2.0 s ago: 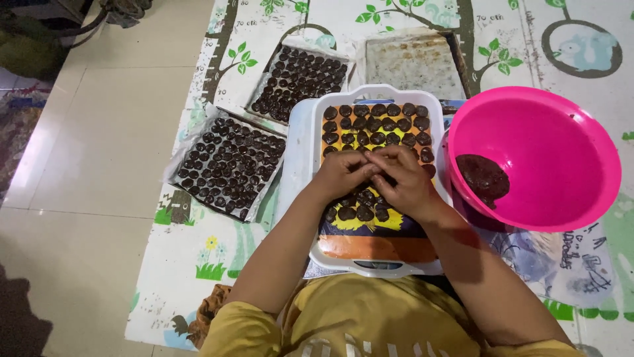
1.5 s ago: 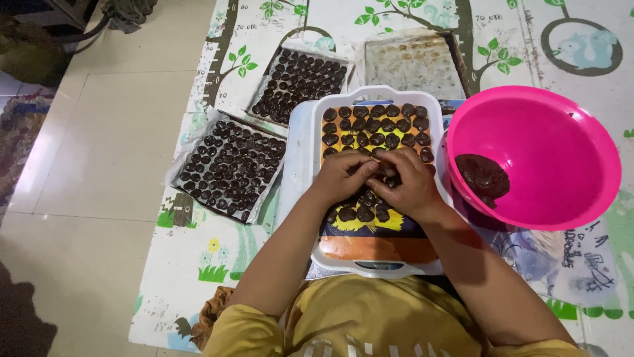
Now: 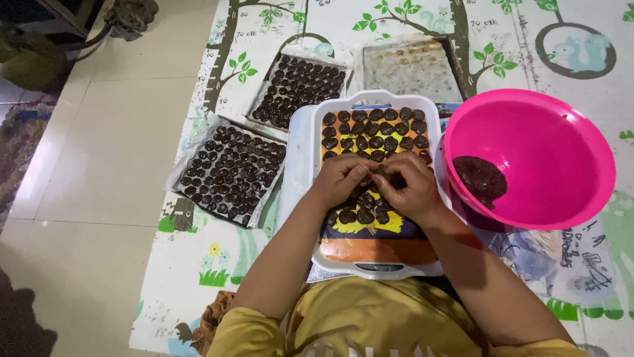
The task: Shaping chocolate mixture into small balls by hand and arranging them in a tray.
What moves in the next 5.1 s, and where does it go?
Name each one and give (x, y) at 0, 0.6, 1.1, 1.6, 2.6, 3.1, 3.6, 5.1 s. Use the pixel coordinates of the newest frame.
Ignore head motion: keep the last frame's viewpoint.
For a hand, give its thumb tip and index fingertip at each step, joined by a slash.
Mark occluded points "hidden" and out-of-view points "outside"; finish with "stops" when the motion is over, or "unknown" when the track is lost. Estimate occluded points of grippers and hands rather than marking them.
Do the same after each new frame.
left hand: (365, 161)/(377, 165) (354, 153)/(369, 155) (368, 148)/(380, 136) (335, 150)/(400, 147) (298, 152)/(371, 135) (321, 147)/(391, 145) (292, 152)/(363, 130) (302, 163)/(356, 118)
right hand: (374, 176)/(385, 174) (380, 170)/(383, 158) (383, 177)/(383, 167) (328, 205)/(359, 137) (339, 229)/(338, 148) (331, 239)/(333, 136) (327, 248)/(325, 151) (335, 206)/(362, 107)

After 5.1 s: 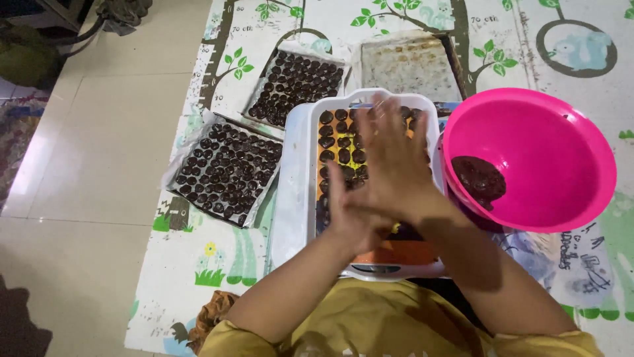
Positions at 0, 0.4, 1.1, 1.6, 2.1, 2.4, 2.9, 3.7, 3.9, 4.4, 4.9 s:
small piece of chocolate dough: hidden hidden hidden (361, 178) (349, 182) (342, 185) stops
left hand: (296, 166)/(352, 120) (305, 165)/(376, 130) (303, 144)/(356, 140) (313, 151)/(369, 146) (308, 152)/(374, 150) (289, 152)/(363, 138) (288, 156)/(363, 139) (286, 156)/(358, 137) stops
right hand: (330, 211)/(358, 109) (326, 218)/(350, 122) (344, 233)/(354, 169) (364, 192)/(364, 160) (353, 194)/(348, 184) (346, 219)/(347, 189) (339, 244)/(336, 188) (338, 240)/(339, 184) (340, 239)/(344, 181) stops

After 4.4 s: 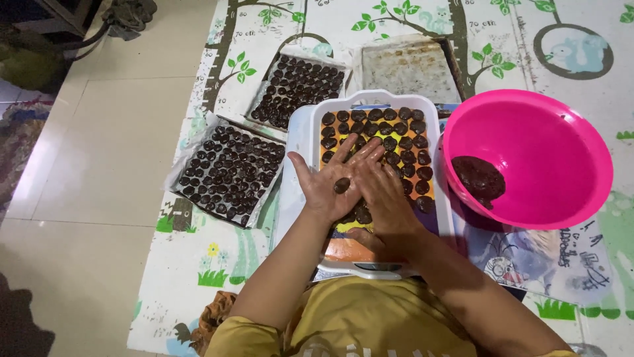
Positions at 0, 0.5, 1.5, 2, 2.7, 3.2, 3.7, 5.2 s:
right hand: (344, 238)/(351, 175) (345, 238)/(351, 178) (337, 238)/(344, 185) (337, 236)/(340, 186) (340, 234)/(345, 180) (341, 233)/(350, 176) (342, 229)/(352, 172) (337, 242)/(341, 185)

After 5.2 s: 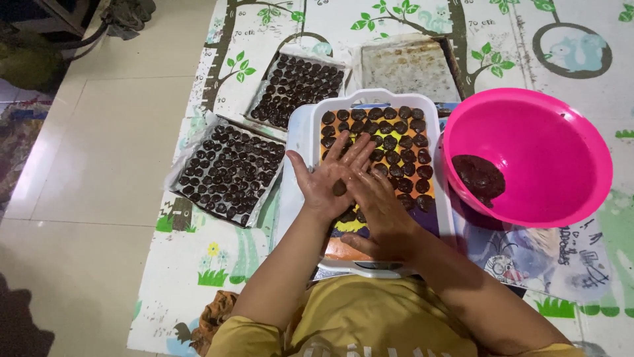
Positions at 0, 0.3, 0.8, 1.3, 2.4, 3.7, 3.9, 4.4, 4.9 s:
right hand: (338, 240)/(342, 183) (340, 238)/(342, 184) (341, 234)/(343, 180) (342, 230)/(347, 176) (341, 234)/(345, 179) (342, 227)/(348, 175) (343, 224)/(350, 173) (343, 224)/(351, 174) (344, 232)/(344, 180)

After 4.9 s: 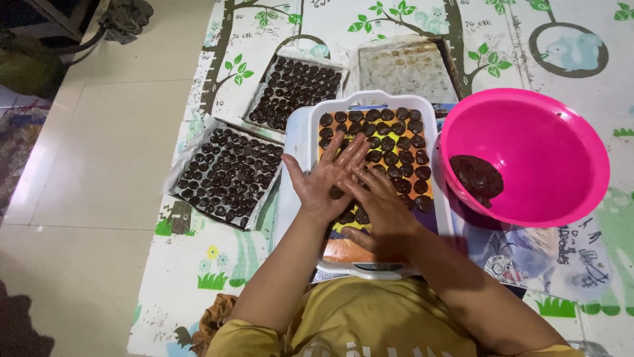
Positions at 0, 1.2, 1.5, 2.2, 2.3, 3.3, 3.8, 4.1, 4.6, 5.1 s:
small piece of chocolate dough: (337, 190) (339, 186) (336, 192) (336, 191) (339, 191) hidden hidden hidden (380, 168) (378, 169)
left hand: (280, 161)/(344, 131) (281, 161)/(343, 132) (281, 161)/(342, 132) (280, 160)/(343, 130) (282, 161)/(346, 132) (308, 162)/(342, 137) (314, 162)/(345, 137) (311, 159)/(345, 134) (377, 174)/(378, 163) (376, 176)/(375, 161)
right hand: (342, 233)/(341, 182) (338, 240)/(331, 192) (338, 237)/(334, 189) (338, 232)/(338, 182) (340, 229)/(344, 178) (349, 210)/(343, 193) (350, 205)/(349, 200) (357, 200)/(353, 195) (385, 175)/(386, 167) (386, 173)/(386, 166)

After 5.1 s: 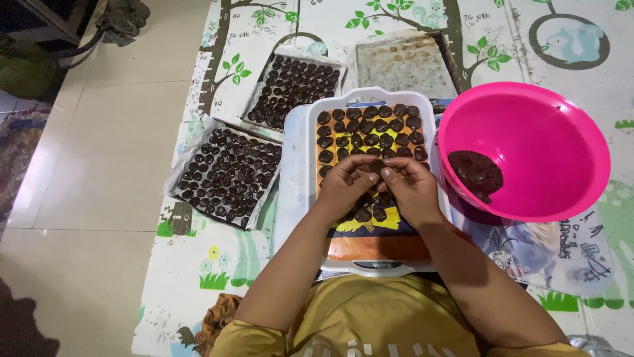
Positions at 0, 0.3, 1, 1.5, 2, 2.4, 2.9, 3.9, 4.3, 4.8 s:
small piece of chocolate dough: (376, 167) (377, 168) (376, 167) (378, 169) (377, 172) (377, 171) (377, 170) (399, 214) stops
left hand: (375, 173)/(373, 158) (371, 170)/(371, 157) (373, 171)/(371, 154) (375, 173)/(373, 161) (366, 167)/(368, 163) (368, 168)/(369, 161) (364, 164)/(367, 160) (360, 162)/(365, 160) stops
right hand: (385, 171)/(385, 163) (386, 170)/(385, 161) (383, 173)/(384, 158) (384, 173)/(382, 166) (384, 173)/(378, 162) (385, 173)/(382, 164) (386, 169)/(383, 165) (394, 218)/(395, 204) (393, 217)/(394, 206) (398, 228)/(397, 216)

